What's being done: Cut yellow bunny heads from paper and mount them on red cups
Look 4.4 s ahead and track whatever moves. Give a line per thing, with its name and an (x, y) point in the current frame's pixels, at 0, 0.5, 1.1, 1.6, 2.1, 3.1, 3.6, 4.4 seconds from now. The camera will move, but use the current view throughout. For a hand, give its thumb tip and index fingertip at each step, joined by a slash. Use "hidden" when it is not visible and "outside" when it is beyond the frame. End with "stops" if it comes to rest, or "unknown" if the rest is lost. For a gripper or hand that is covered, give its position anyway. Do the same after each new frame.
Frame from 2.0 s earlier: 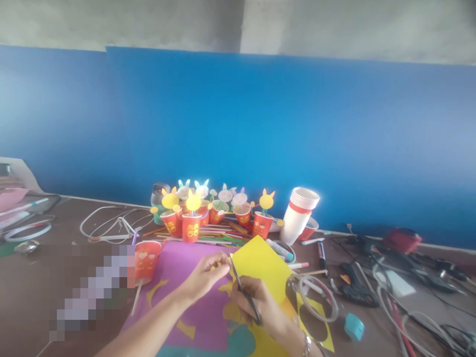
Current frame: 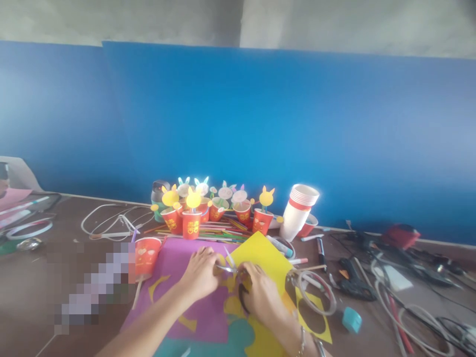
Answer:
black-handled scissors: (238, 273) (241, 270) (249, 270) (253, 267) (245, 276) stops
small yellow paper piece: (229, 284) (229, 278) (230, 271) (237, 272) (232, 253) stops
left hand: (216, 272)/(221, 270) (231, 283)/(231, 276) (231, 263)/(227, 268) (239, 268)/(234, 275) (230, 253)/(227, 263) (238, 264)/(230, 275) (239, 264)/(229, 275) (239, 261)/(230, 271)
right hand: (246, 286)/(238, 275) (249, 284)/(240, 270) (242, 274)/(242, 267) (241, 272)/(246, 263) (233, 277)/(235, 277) (232, 280)/(233, 283) (232, 280)/(237, 288) (232, 281)/(241, 290)

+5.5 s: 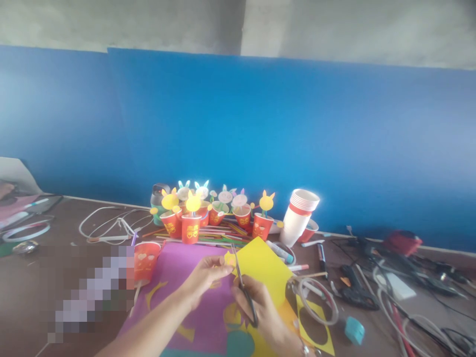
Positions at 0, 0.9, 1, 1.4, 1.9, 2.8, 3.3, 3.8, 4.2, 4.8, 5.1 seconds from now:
left hand: (235, 267)/(223, 274) (233, 267)/(223, 271) (232, 267)/(223, 271) (232, 265)/(222, 270) (230, 264)/(221, 270) (227, 261)/(221, 267) (228, 257)/(223, 267) (233, 268)/(222, 272) (232, 266)/(221, 271) stops

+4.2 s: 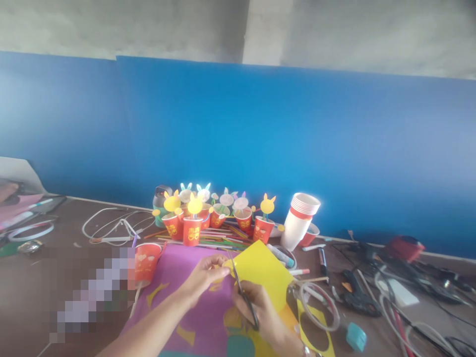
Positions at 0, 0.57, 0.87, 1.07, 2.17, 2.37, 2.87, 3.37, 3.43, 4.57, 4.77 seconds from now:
left hand: (233, 269)/(222, 273) (231, 268)/(222, 273) (230, 267)/(221, 273) (230, 266)/(220, 273) (235, 268)/(230, 276) stops

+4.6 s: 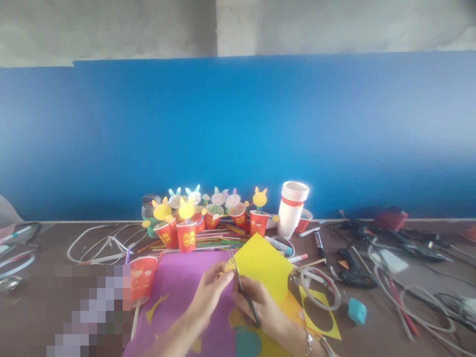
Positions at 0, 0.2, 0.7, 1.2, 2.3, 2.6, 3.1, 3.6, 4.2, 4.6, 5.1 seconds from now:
small yellow paper piece: (229, 267) (229, 266) (228, 265) (227, 265) (226, 263) (226, 263) (225, 262) (225, 261) stops
left hand: (235, 271)/(233, 279) (235, 271)/(232, 279) (234, 268)/(227, 277) (234, 267)/(225, 277) (230, 264)/(221, 276) (229, 264)/(219, 275) (228, 263)/(219, 274) (226, 262)/(219, 272) (222, 261)/(220, 269) stops
right hand: (231, 293)/(240, 302) (230, 293)/(241, 302) (231, 293)/(241, 302) (231, 292)/(241, 302) (230, 294)/(244, 305) (230, 294)/(243, 305) (231, 293)/(243, 306) (230, 294)/(246, 308) (229, 297)/(244, 309) (230, 299)/(245, 310) (231, 303)/(247, 312)

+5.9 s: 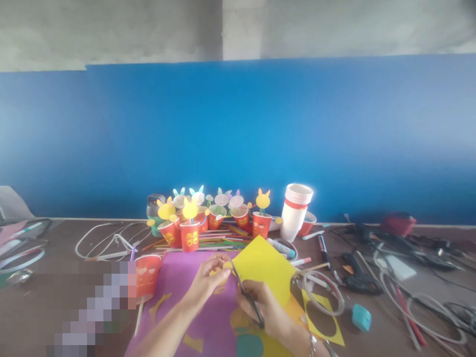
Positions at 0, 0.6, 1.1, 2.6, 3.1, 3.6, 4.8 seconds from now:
black-handled scissors: (242, 289) (243, 289) (243, 290) (253, 278) stops
larger yellow paper scrap: hidden hidden hidden hidden hidden (234, 313) (233, 262)
left hand: (231, 268)/(228, 275) (230, 268)/(223, 276) (228, 266)/(220, 274) (235, 310)/(237, 302) unknown
right hand: (232, 295)/(246, 307) (231, 296)/(244, 308) (232, 297)/(247, 312) (239, 284)/(248, 292) (239, 281)/(249, 293) (239, 283)/(248, 294) (239, 284)/(241, 284)

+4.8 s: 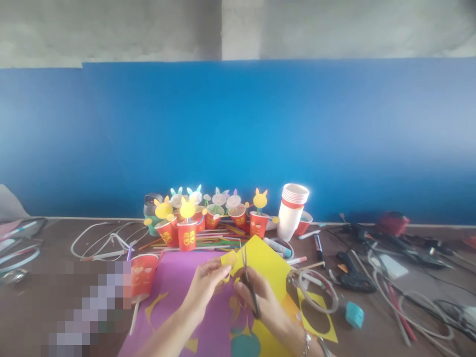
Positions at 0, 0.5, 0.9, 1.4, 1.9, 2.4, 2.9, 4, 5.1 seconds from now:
black-handled scissors: (247, 277) (244, 278) (243, 278) (243, 276) (243, 277) (244, 279) (244, 280) (243, 283) (241, 286)
right hand: (235, 283)/(237, 283) (233, 288)/(236, 291) (233, 287)/(234, 291) (234, 286)/(236, 292) (233, 289)/(241, 296) (232, 290)/(238, 296) (233, 288)/(237, 297) (230, 289)/(241, 303) (227, 293)/(236, 301)

